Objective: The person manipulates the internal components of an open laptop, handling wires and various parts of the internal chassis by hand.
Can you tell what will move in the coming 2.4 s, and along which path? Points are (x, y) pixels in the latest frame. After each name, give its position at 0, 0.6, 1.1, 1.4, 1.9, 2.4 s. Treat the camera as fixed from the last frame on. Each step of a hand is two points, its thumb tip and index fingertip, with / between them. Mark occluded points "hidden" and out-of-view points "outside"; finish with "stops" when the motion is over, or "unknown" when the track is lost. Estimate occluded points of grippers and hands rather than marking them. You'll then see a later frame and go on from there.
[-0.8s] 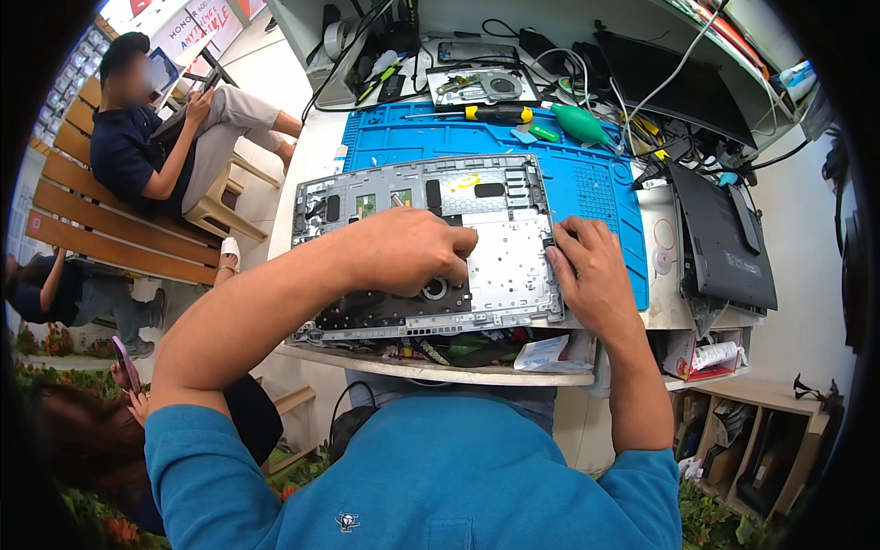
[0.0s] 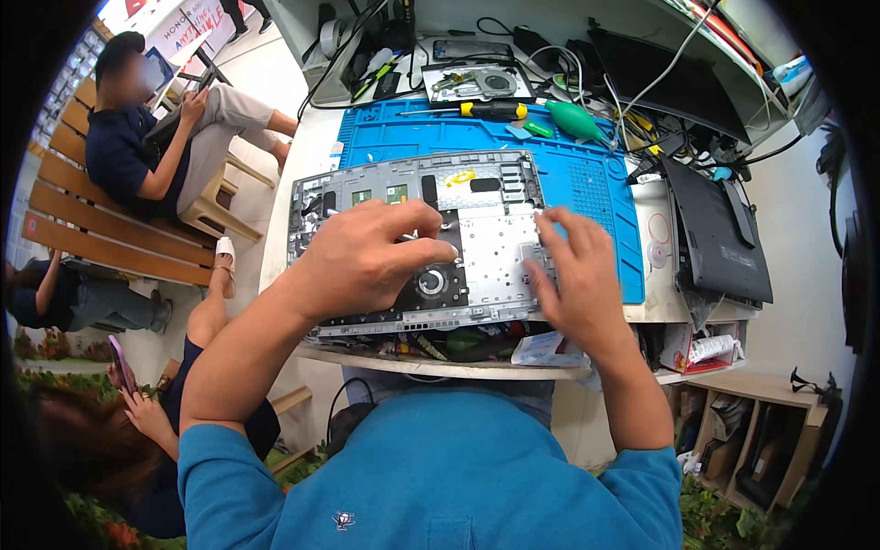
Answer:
thin metal hand tool: (417, 234) hidden hidden hidden hidden (361, 260)
left hand: (409, 259)/(444, 258) (411, 313)/(432, 306) (420, 311)/(431, 306) (414, 312)/(430, 305) (408, 311)/(433, 306) (404, 309)/(432, 305)
right hand: (528, 268)/(536, 228) (473, 333)/(475, 317) (549, 281)/(559, 249) stops

